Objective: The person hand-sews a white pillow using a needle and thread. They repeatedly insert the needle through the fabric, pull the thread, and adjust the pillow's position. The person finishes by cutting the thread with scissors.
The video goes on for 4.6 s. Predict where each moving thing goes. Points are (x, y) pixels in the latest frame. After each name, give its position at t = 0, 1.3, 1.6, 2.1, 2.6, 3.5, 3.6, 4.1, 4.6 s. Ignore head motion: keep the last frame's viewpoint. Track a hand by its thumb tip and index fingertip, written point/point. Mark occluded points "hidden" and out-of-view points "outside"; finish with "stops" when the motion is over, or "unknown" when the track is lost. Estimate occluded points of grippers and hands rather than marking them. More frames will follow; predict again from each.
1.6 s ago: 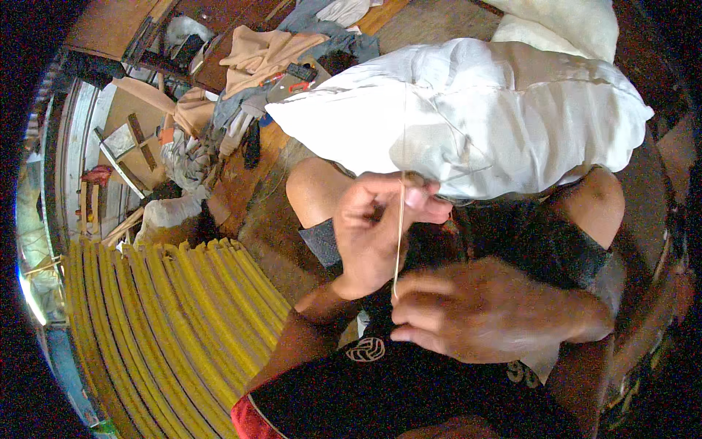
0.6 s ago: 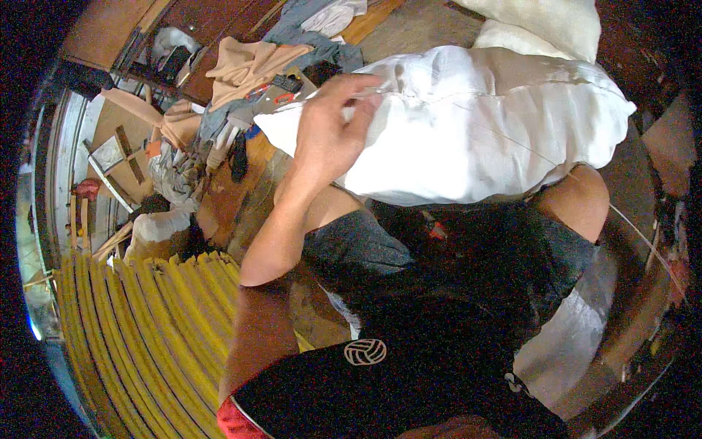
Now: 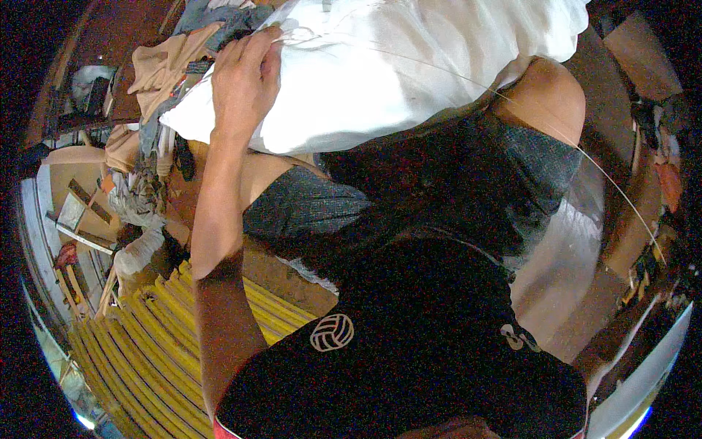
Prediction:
large white pillow: (389, 60) (343, 61) (336, 61) (343, 60) (345, 61) (354, 59) (360, 57) (381, 53) (370, 52)
needle and thread: (532, 115) (281, 33) (278, 37) (280, 44) (276, 44) (296, 54) (298, 54) (200, 129) (260, 257)
left hand: (271, 47)/(271, 37) (265, 52)/(269, 57) (262, 50)/(266, 55) (260, 53)/(267, 56) (259, 55)/(262, 58) (267, 61)/(256, 54) (277, 67)/(268, 57) (196, 133)/(194, 126) (248, 310)/(245, 309)
right hand: (650, 216)/(645, 198) (283, 29)/(278, 29) (286, 37)/(281, 34) (293, 56)/(271, 49) (284, 48)/(274, 46) (299, 24)/(290, 36) (301, 22)/(291, 35) outside outside

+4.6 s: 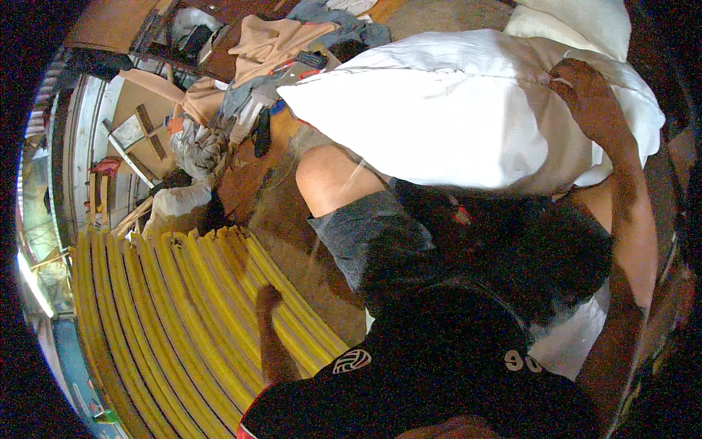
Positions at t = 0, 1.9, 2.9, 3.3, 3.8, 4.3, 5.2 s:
needle and thread: (313, 247) (372, 156) (399, 128) (399, 130) (396, 134) (398, 133) (277, 191)
red-handled scissors: (461, 215) hidden (504, 198) (468, 176) (468, 168) (470, 165) hidden
left hand: (280, 287)/(277, 285) (423, 131)/(413, 110) (392, 138)/(391, 131) (395, 139)/(392, 134) (394, 141)/(390, 139) (394, 140)/(392, 134) (244, 163)/(248, 162)
right hand: (560, 83)/(558, 73) (476, 210)/(478, 200) (510, 228)/(497, 223) (469, 184)/(459, 202) (468, 189)/(469, 187) (468, 194)/(471, 186) (621, 218)/(629, 215)

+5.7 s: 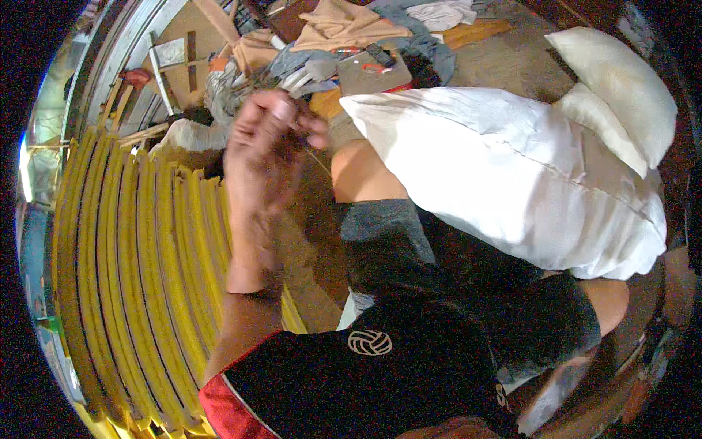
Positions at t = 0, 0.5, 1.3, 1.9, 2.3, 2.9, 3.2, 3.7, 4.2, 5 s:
needle and thread: (307, 148) (424, 193) (433, 188) (443, 160) (441, 162) (433, 179) (433, 175) (423, 172) (469, 221) (481, 260)
left hand: (266, 104)/(278, 104) (408, 183)/(421, 184) (421, 198)/(424, 192) (425, 200)/(406, 148) (429, 207)/(415, 153) (423, 181)/(410, 134) (425, 181)/(411, 137) (407, 161)/(399, 148) (449, 239)/(459, 213) (479, 256)/(480, 254)
right hand: (599, 332)/(605, 332) (424, 219)/(419, 207) (441, 197)/(445, 191) (449, 165)/(451, 162) (448, 179)/(451, 165) (439, 183)/(436, 181) (438, 185)/(439, 177) (440, 190)/(442, 182) (506, 176)/(497, 170) (564, 280)/(560, 273)

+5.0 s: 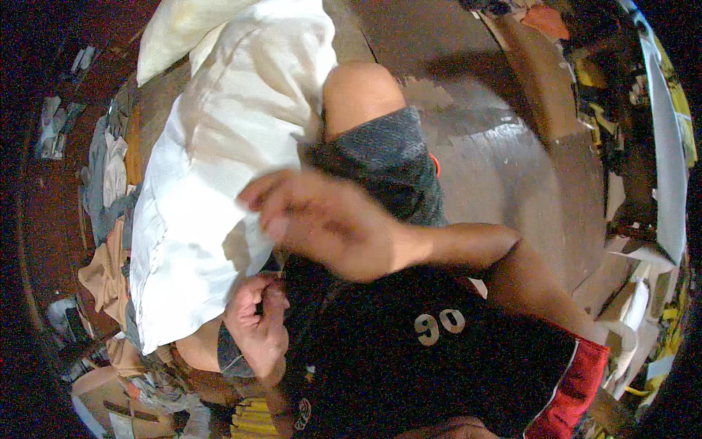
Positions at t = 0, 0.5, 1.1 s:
needle and thread: (274, 279) (265, 242) (233, 259)
red-handled scissors: (435, 166) (458, 177) (476, 187)
left hand: (268, 282)/(267, 279) (263, 251)/(259, 246) (233, 260)/(233, 257)
right hand: (283, 216)/(279, 213) (419, 170)/(427, 171) (461, 208)/(454, 175)

